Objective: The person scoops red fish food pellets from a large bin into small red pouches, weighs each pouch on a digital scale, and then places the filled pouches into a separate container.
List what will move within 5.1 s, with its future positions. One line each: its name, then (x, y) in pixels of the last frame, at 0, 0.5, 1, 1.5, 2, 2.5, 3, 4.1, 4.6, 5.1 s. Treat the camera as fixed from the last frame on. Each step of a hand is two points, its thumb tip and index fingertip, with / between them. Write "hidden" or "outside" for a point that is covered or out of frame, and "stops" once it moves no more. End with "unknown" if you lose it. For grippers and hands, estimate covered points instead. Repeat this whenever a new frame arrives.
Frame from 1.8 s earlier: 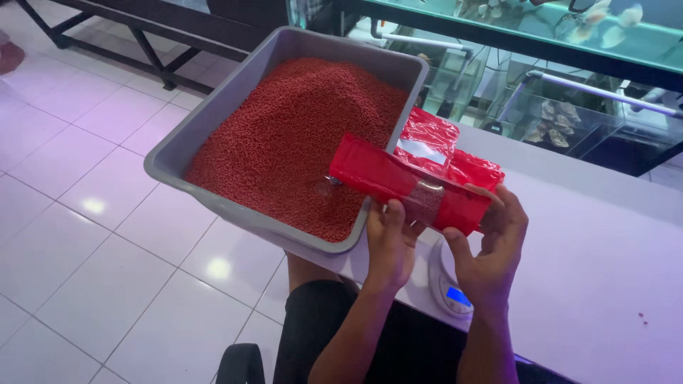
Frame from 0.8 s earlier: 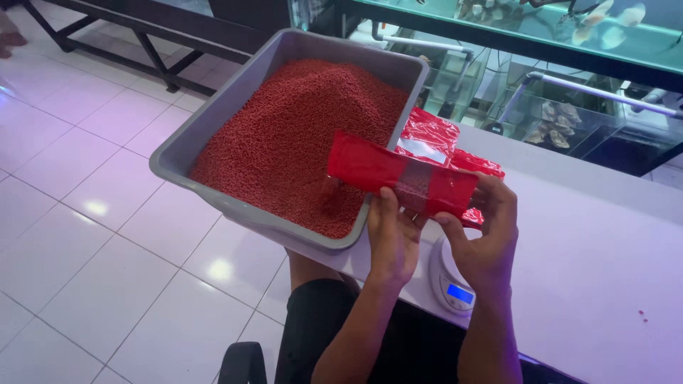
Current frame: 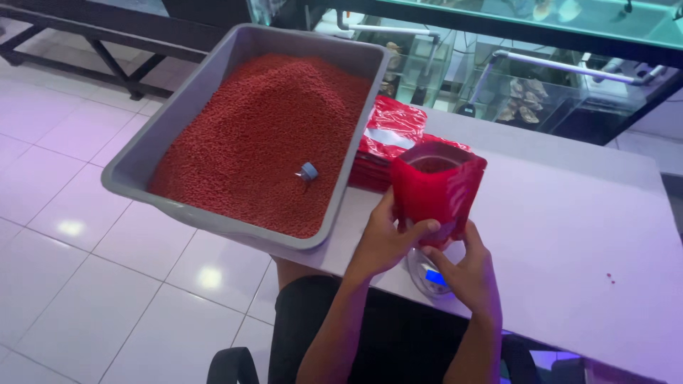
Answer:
red pouch filled with pellets: (435, 195) (474, 218) (481, 223) (481, 224) (478, 223) (421, 201) (374, 186) (400, 192) (459, 210) (476, 224)
left hand: (436, 222)/(421, 182) (482, 250)/(467, 210) (476, 263)/(458, 192) (471, 261)/(457, 192) (478, 255)/(463, 203) (430, 231)/(413, 197) (360, 207)/(367, 180) (407, 214)/(388, 184) (465, 239)/(450, 204) (484, 252)/(465, 201)
right hand: (424, 247)/(444, 226) (444, 258)/(467, 232) (504, 251)/(495, 222) (515, 253)/(489, 228) (468, 256)/(476, 238) (434, 261)/(493, 218) (407, 235)/(460, 185) (399, 246)/(440, 203) (429, 263)/(455, 241) (443, 262)/(470, 232)

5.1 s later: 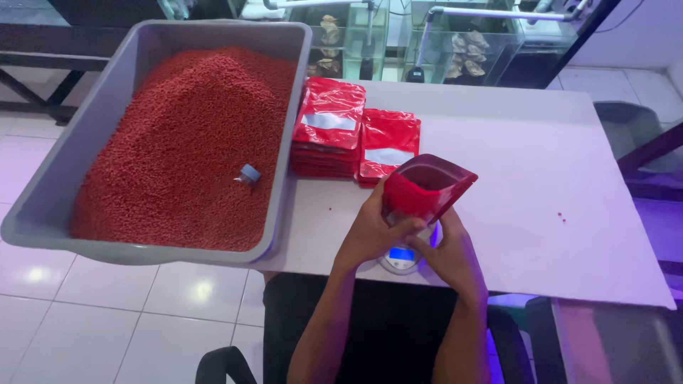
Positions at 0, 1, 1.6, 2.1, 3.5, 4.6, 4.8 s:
red pouch filled with pellets: (424, 194) (423, 196) (405, 190) (356, 190) (304, 177) (290, 177) (303, 175)
left hand: (431, 224)/(409, 174) (415, 231)/(396, 164) (414, 221)/(400, 190) (350, 216)/(346, 169) (284, 194)/(299, 160) (275, 191)/(288, 160) (278, 193)/(287, 164)
right hand: (401, 238)/(421, 202) (450, 221)/(457, 197) (416, 231)/(438, 196) (391, 237)/(444, 185) (349, 205)/(399, 146) (335, 204)/(381, 142) (345, 207)/(389, 150)

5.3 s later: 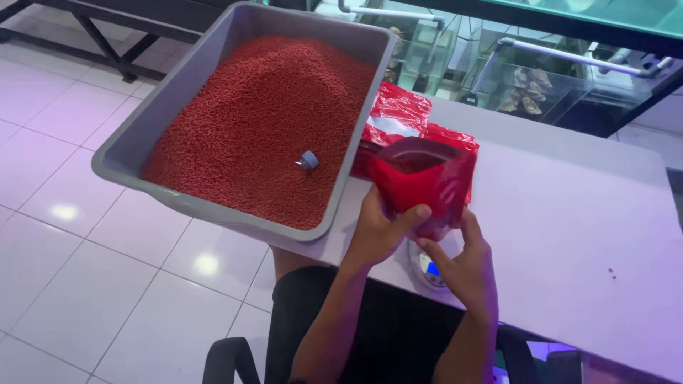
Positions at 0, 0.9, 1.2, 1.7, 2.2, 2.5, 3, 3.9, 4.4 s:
red pouch filled with pellets: (425, 187) (488, 214) (489, 215) (488, 215) (492, 219) (472, 227) (478, 232) (474, 234) (471, 231)
left hand: (431, 213)/(412, 171) (487, 243)/(477, 175) (472, 237)/(464, 177) (477, 241)/(468, 180) (486, 236)/(480, 190) (476, 221)/(479, 206) (488, 221)/(487, 211) (487, 222)/(488, 212) (474, 216)/(469, 212)
right hand: (412, 243)/(447, 203) (455, 250)/(486, 222) (522, 252)/(512, 213) (501, 252)/(514, 220) (483, 231)/(508, 202) (490, 226)/(499, 220) (487, 232)/(500, 214) (488, 222)/(495, 220) (493, 224)/(499, 225)

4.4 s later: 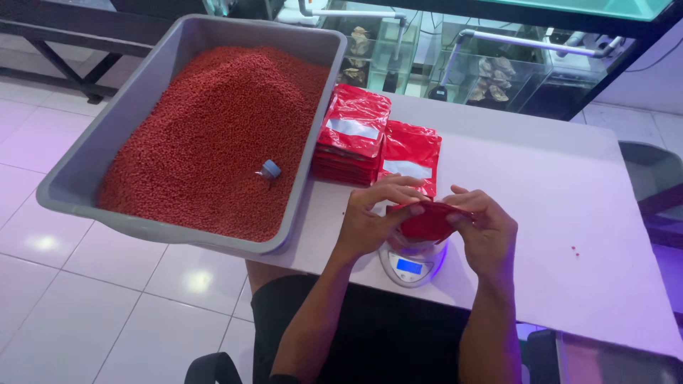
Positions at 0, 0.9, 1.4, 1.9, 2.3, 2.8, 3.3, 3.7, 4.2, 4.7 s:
red pouch filled with pellets: (425, 223) (420, 224) (420, 223) (420, 221) (435, 221) (540, 281) outside outside outside outside
left hand: (424, 208)/(418, 204) (430, 221)/(429, 197) (411, 218)/(405, 187) (414, 224)/(405, 182) (433, 227)/(432, 198) (548, 284)/(560, 256) outside outside outside outside
right hand: (446, 213)/(452, 213) (429, 228)/(438, 202) (460, 217)/(459, 209) (460, 210)/(460, 208) (461, 220)/(467, 211) (595, 285)/(603, 286) outside outside outside outside

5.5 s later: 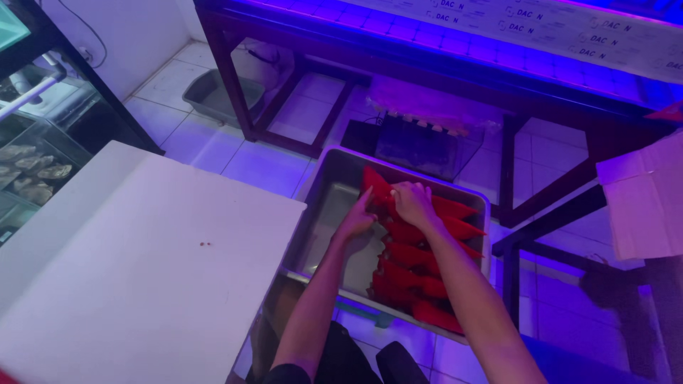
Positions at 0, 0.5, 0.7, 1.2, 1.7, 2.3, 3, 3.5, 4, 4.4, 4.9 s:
empty red pouch with window: outside outside outside outside outside outside outside (120, 383) outside outside outside
left hand: (381, 219)/(377, 184) (380, 192)/(383, 178) (370, 210)/(371, 191) (309, 309)/(302, 256) outside/(56, 377) outside outside outside outside outside outside
right hand: (392, 191)/(390, 190) (380, 205)/(395, 179) (377, 242)/(380, 196) (339, 347)/(308, 261) outside outside outside outside outside outside outside

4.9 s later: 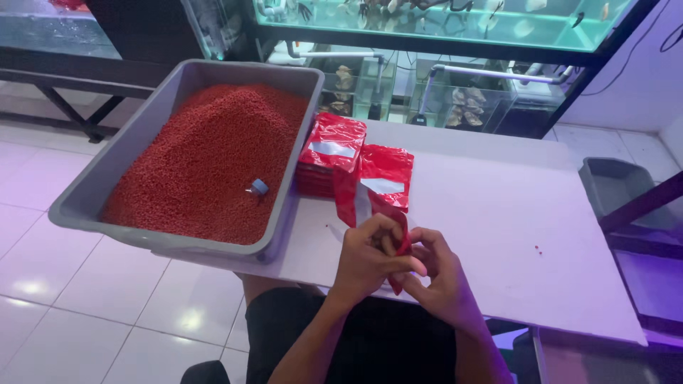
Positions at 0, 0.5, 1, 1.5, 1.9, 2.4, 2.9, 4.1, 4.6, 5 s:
empty red pouch with window: (368, 213) (377, 212) (374, 213) (389, 220) (384, 196) (434, 188) (420, 212) (427, 230) (429, 223) (430, 200)
left hand: (425, 270)/(398, 245) (425, 277)/(403, 248) (426, 248)/(418, 221) (409, 247)/(404, 218) (415, 235)/(412, 194) (424, 239)/(407, 202) (364, 198)/(347, 182) (344, 211)/(362, 199) (352, 213)/(365, 190) (366, 221)/(350, 184)
right hand: (393, 273)/(405, 239) (405, 274)/(409, 240) (435, 241)/(429, 220) (443, 232)/(448, 233) (440, 238)/(433, 223) (459, 262)/(450, 229) (463, 277)/(449, 238) (472, 252)/(472, 257) (468, 250)/(459, 248) (461, 235)/(466, 228)

